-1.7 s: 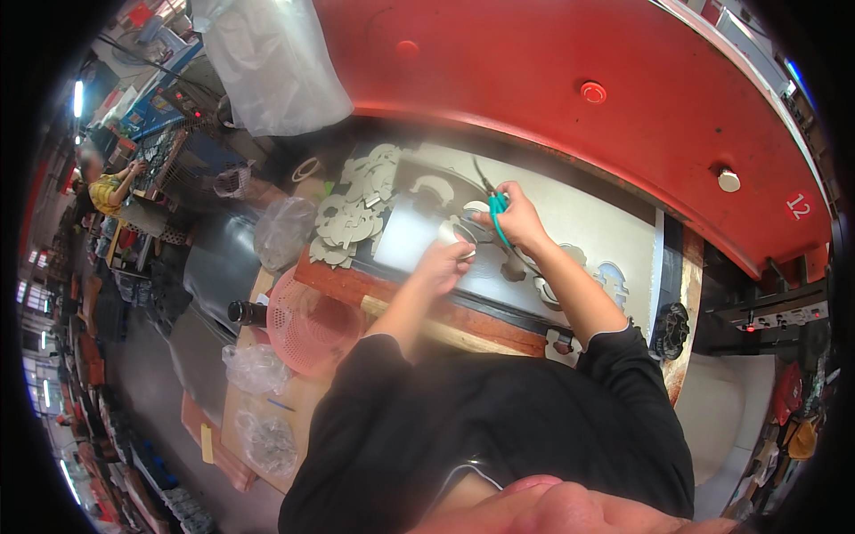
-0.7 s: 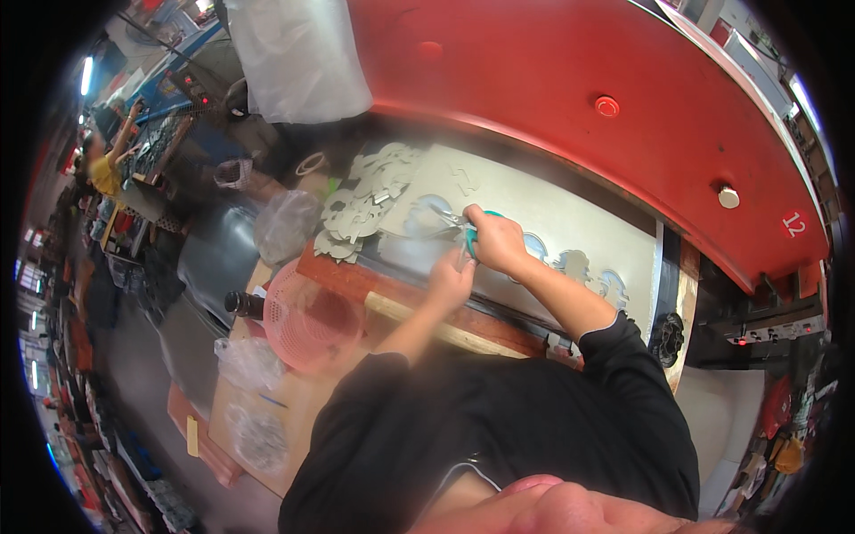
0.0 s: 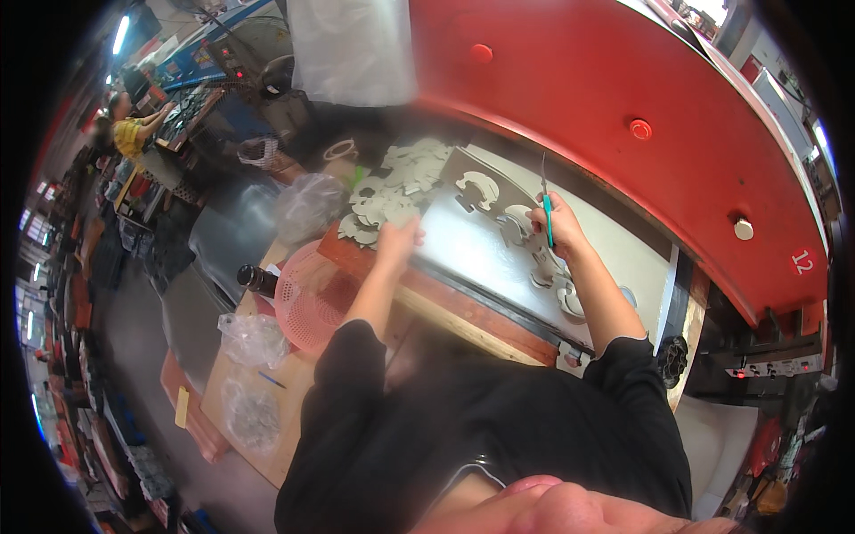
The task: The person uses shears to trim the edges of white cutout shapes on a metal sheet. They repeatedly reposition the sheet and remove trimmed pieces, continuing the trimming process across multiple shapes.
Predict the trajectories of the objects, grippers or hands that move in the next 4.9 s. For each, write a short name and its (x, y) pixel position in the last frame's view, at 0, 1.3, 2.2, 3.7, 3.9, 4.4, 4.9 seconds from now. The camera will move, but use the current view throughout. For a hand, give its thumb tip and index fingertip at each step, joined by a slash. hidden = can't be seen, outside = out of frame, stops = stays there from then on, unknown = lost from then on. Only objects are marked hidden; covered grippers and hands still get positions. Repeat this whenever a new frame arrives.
teal-handled shears: (546, 204) (572, 319) (624, 330) (646, 343) (638, 354) (571, 384) (560, 379)
large off-white sheet with cutouts: (568, 227) (546, 256) stops
C-shaped off-white cutout: (572, 362) (572, 362) (572, 362) (572, 362) (572, 362) (572, 362) (555, 351)
left hand: (419, 213)/(416, 219) (496, 199)/(489, 162) (419, 189)/(414, 173) (388, 185)/(379, 179) (396, 195)/(377, 175) (524, 353)/(531, 343) (548, 350)/(547, 332)
right hand: (526, 214)/(532, 202) (557, 312)/(577, 303) (607, 321)/(623, 319) (633, 326)/(646, 328) (622, 344)/(635, 343) (570, 383)/(573, 362) (556, 380)/(559, 358)

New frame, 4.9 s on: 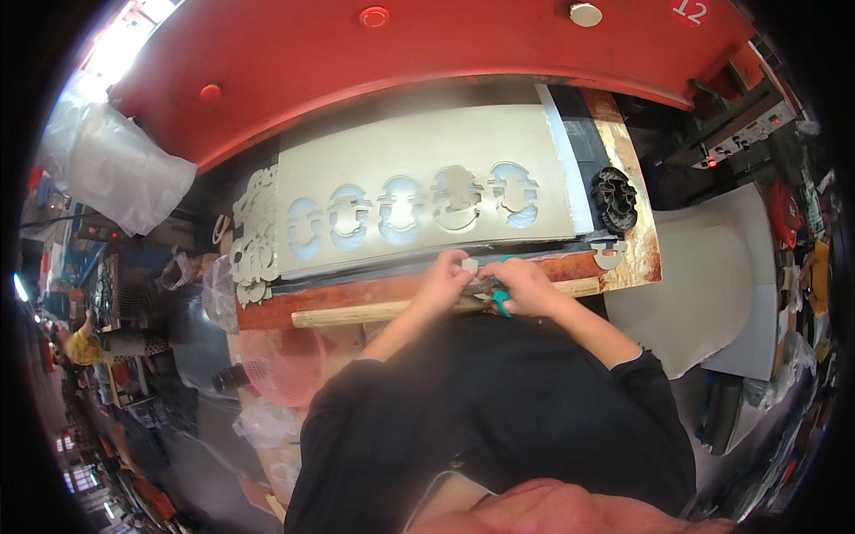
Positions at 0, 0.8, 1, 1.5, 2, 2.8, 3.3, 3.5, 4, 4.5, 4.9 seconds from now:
teal-handled shears: (497, 295) (515, 232) (515, 212) (514, 167) (516, 180) (511, 198) (513, 150) (509, 137) (478, 113) (496, 109) (508, 164)
large off-white sheet with cutouts: (417, 184) (417, 183) (413, 176) (412, 168) (409, 169) (410, 176) (406, 166) (404, 162) (389, 155) (386, 155) (394, 154)
C-shaped off-white cutout: (470, 274) (465, 288) (464, 282) (463, 266) (501, 279) stops
left hand: (471, 273)/(462, 255) (472, 273)/(468, 259) (467, 259)/(464, 237) (468, 251)/(459, 218) (504, 254)/(502, 255) (472, 248)/(462, 217) (478, 246)/(466, 217) (482, 232)/(466, 215) (468, 180)/(456, 169) (457, 154)/(451, 150) (458, 147)/(453, 148)
right hand: (495, 297)/(481, 277) (521, 231)/(511, 217) (516, 213)/(512, 198) (505, 182)/(510, 158) (506, 193)/(511, 169) (511, 205)/(511, 181) (504, 163)/(512, 135) (500, 153)/(508, 125) (485, 120)/(480, 99) (486, 114)/(496, 93) (520, 168)/(515, 150)

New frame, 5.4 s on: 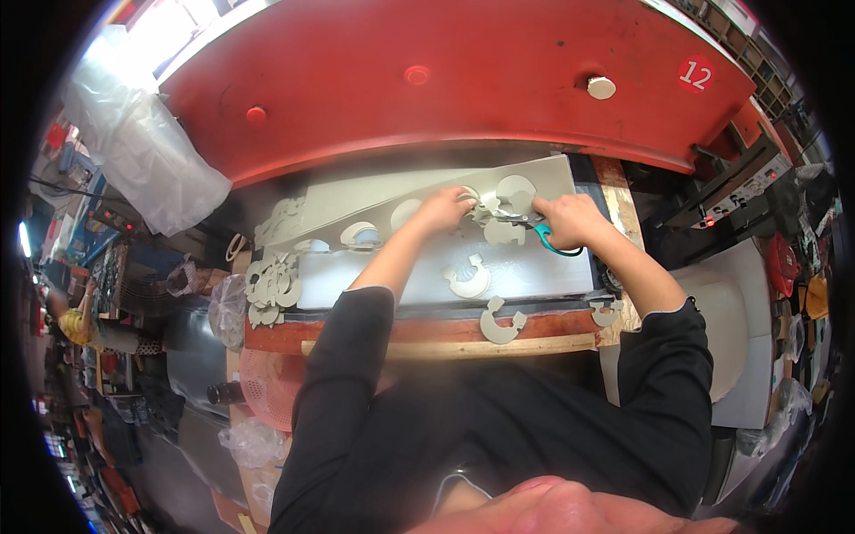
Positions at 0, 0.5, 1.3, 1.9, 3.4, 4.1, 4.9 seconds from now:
teal-handled shears: (537, 228) (525, 223) (523, 223) (517, 224) (551, 233) (611, 312) (650, 310)
large off-white sheet with cutouts: (412, 203) (413, 198) (416, 198) (413, 200) (422, 199) (450, 206) (448, 217)
notched off-white cutout: (605, 315) (605, 315) (605, 315) (605, 315) (605, 315) (601, 313) (616, 301)
left hand: (474, 204)/(470, 199) (471, 204)/(471, 200) (483, 214)/(471, 217) (479, 209)/(471, 211) (484, 220)/(477, 219) (473, 248)/(480, 239) (471, 277)/(481, 267)
right hand: (552, 230)/(544, 215) (542, 218)/(533, 211) (541, 220)/(531, 213) (530, 227)/(526, 217) (525, 234)/(541, 226) (603, 307)/(618, 291) (632, 300)/(646, 300)

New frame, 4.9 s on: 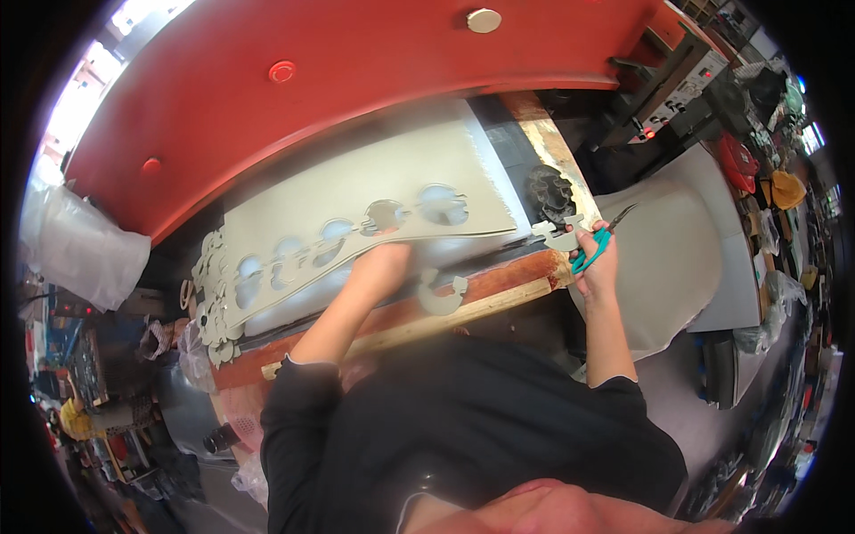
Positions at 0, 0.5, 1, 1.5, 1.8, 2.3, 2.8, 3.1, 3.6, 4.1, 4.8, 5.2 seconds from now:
teal-handled shears: (601, 238) (526, 251) (510, 250) (516, 262) (522, 254) (515, 250) (502, 254) (485, 260) (483, 258) (489, 257) (666, 251) (564, 311)
large off-white sheet with cutouts: (361, 200) (357, 207) (353, 211) (358, 220) stops
C-shaped off-white cutout: (441, 298) (441, 298) (441, 298) (441, 298) (443, 308) (429, 306) (414, 303) (413, 299) (406, 299) (412, 296) (652, 222) hidden
notched off-white cutout: (560, 238) (480, 267) (461, 268) (470, 275) (476, 265) (469, 262) (449, 265) (439, 273) (436, 277) (443, 276) (660, 225) hidden
left hand: (400, 255)/(407, 241) (400, 258)/(405, 251) (432, 278)/(426, 254) (433, 303)/(416, 281) (434, 297)/(430, 289) (423, 288)/(428, 287) (426, 282)/(422, 268) (421, 276)/(422, 264) (411, 273)/(412, 271) (421, 271)/(418, 267) (457, 280)/(455, 262) (458, 292)/(457, 286)
right hand: (579, 232)/(595, 229) (496, 261)/(514, 240) (482, 258)/(499, 242) (488, 267)/(506, 253) (494, 258)/(511, 245) (486, 256)/(502, 240) (473, 266)/(488, 244) (459, 273)/(472, 253) (456, 277)/(465, 252) (458, 269)/(474, 249) (646, 236)/(663, 244) (556, 308)/(560, 311)

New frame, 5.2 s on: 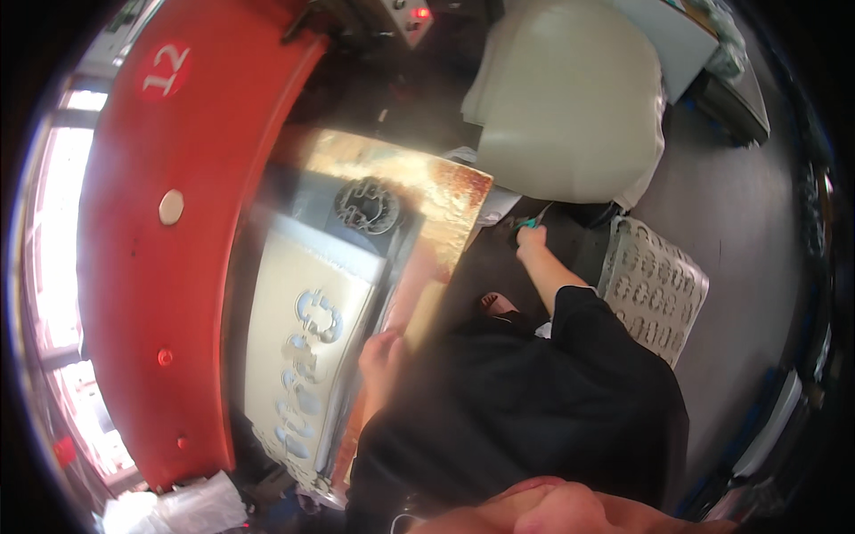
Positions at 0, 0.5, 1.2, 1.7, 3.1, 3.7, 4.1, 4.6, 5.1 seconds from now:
teal-handled shears: (533, 222) (504, 218) (556, 207) (365, 311) (313, 326) (342, 330) (334, 302) (316, 266) (348, 285)
large off-white sheet with cutouts: (305, 350) (305, 350) (305, 350) (301, 350) (281, 342) (278, 320) (279, 319) (282, 330) (297, 347)
left hand: (394, 341)/(391, 335) (396, 337)/(394, 331) (381, 350)/(379, 353) (350, 377)/(329, 373) (253, 334)/(266, 339) (249, 333)/(265, 338) (250, 336)/(266, 337) (260, 341)/(270, 345) (355, 382)/(344, 377)
right hand: (523, 228)/(531, 224) (515, 221)/(501, 220) (544, 200)/(549, 202) (360, 325)/(350, 301) (307, 343)/(308, 326) (333, 349)/(338, 330) (316, 319)/(328, 301) (310, 282)/(308, 262) (327, 294)/(324, 263)

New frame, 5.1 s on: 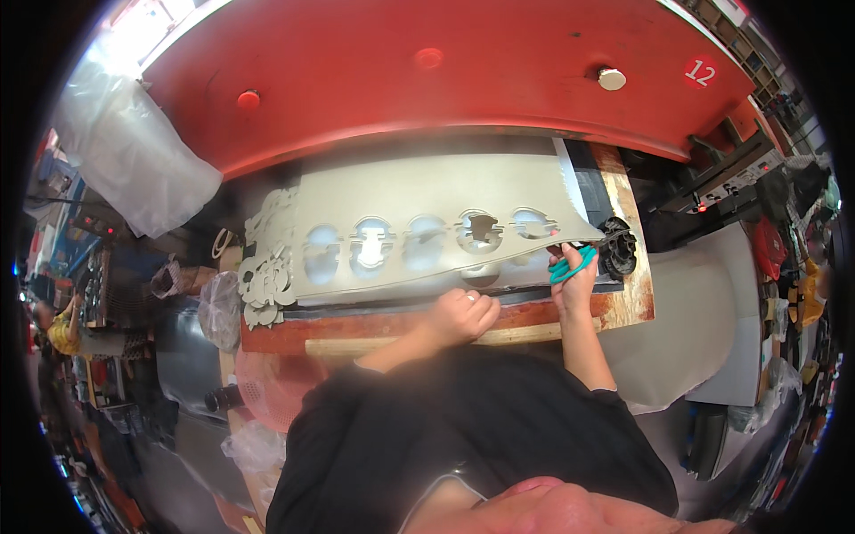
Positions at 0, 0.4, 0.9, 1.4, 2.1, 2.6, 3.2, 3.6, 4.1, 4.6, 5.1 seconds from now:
teal-handled shears: (577, 260) (574, 205) (551, 211) (535, 200) (539, 193) (534, 200) (532, 203) (527, 204) stops
large off-white sheet with cutouts: (434, 214) (432, 197) (424, 187) (419, 183) (418, 189) stops
left hand: (485, 302)/(492, 291) (500, 241)/(487, 214) (479, 193)/(474, 194) (480, 188)/(476, 194) (482, 186)/(478, 187) (483, 188)/(482, 189) (480, 186)/(479, 192) (477, 185)/(478, 192) stops
right hand: (564, 244)/(580, 231) (556, 191)/(571, 190) (528, 213)/(552, 188) (550, 208)/(546, 193) (560, 196)/(549, 186) (551, 199)/(540, 189) (544, 197)/(535, 191) (539, 203)/(531, 194) (534, 204)/(527, 194) (530, 206)/(525, 193) (527, 210)/(525, 190)

